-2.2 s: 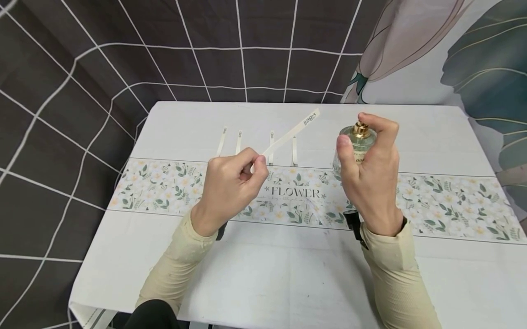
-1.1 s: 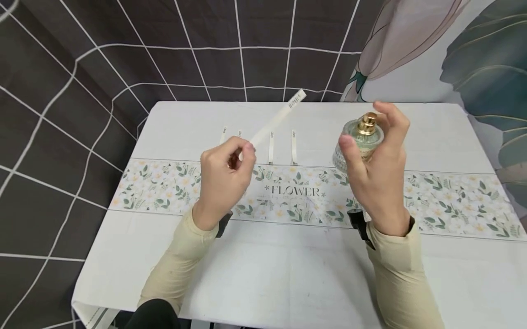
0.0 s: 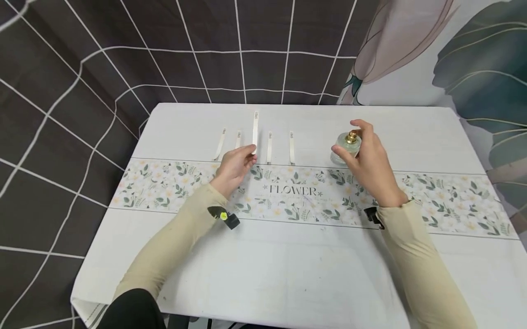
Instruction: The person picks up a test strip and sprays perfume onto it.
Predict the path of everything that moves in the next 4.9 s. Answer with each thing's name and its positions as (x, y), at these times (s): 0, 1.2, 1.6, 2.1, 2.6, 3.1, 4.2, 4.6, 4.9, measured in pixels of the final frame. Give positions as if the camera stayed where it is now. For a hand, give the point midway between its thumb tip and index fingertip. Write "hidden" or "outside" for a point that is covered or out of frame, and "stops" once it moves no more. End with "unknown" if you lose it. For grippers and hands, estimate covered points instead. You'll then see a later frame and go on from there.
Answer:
glass perfume bottle with gold nozzle: (347, 146) (339, 157) (337, 158) (338, 159) (338, 159) (338, 160) (363, 138) (354, 139) (344, 138)
white paper test strip: (255, 133) (257, 145) (255, 140) stops
white paper test strip: (269, 148) (269, 148) (269, 148) (269, 148) (270, 145) (277, 148) (240, 100) (259, 104) (265, 107)
left hand: (259, 146) (256, 154) (252, 159) (266, 163) (271, 160) (274, 159) (238, 125) (248, 129) (252, 133)
right hand: (349, 132) (339, 143) (337, 148) (339, 148) (339, 150) (339, 151) (372, 117) (355, 114) (345, 116)

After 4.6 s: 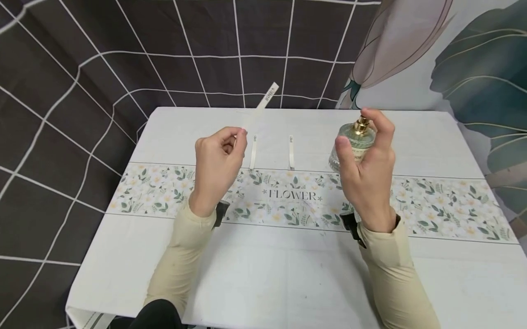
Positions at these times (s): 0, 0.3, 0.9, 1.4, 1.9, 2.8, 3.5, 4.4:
glass perfume bottle with gold nozzle: (354, 144) (344, 143) (345, 147) (344, 148) (346, 147) stops
white paper test strip: (259, 109) (265, 113) (282, 128) stops
left hand: (247, 134) (251, 138) (263, 151) (265, 153) stops
right hand: (356, 120) (345, 121) (347, 125) stops

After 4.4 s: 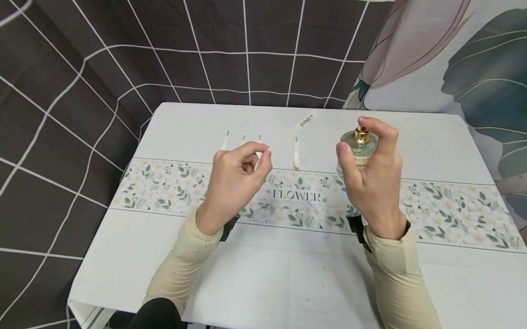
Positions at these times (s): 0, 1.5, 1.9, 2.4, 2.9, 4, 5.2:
glass perfume bottle with gold nozzle: (358, 151) (370, 147) (369, 150) (353, 155) (349, 155) (347, 164) (350, 163)
white paper test strip: hidden (272, 120) (268, 123) (278, 141) (282, 156) (286, 147) (286, 147)
white paper test strip: (296, 152) (296, 152) (296, 152) (296, 152) (296, 152) (296, 152) (308, 138)
left hand: (273, 155) (268, 136) (275, 135) (282, 147) (285, 158) (289, 154) (301, 156)
right hand: (359, 129) (376, 123) (372, 130) (355, 140) (348, 142) (345, 153) (353, 155)

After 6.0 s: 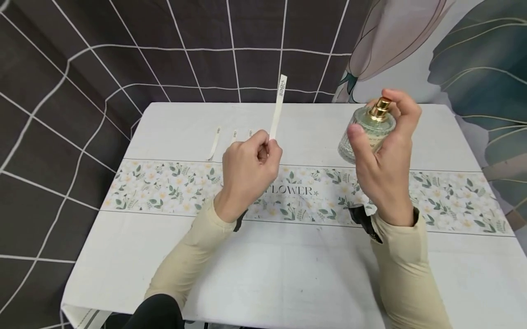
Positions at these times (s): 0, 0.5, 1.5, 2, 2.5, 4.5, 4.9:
glass perfume bottle with gold nozzle: (368, 131) (361, 137) (351, 140) stops
white paper test strip: (278, 109) (296, 124) (299, 129) (299, 129) (300, 128) stops
left hand: (273, 152) (280, 165) (282, 171) (282, 172) (283, 171) stops
right hand: (371, 107) (360, 111) (348, 114) (348, 114) (352, 112) stops

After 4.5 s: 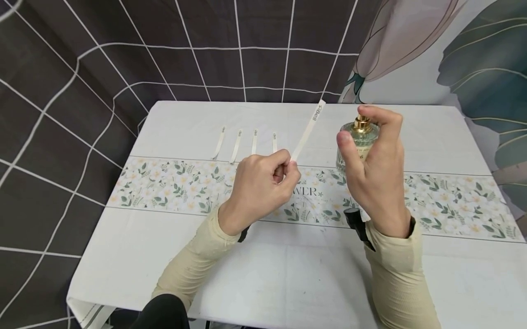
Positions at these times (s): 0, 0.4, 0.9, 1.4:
glass perfume bottle with gold nozzle: (359, 143) (360, 141) (370, 136) hidden
left hand: (291, 174) (291, 173) (305, 153) unknown
right hand: (358, 116) (360, 114) (370, 117) unknown

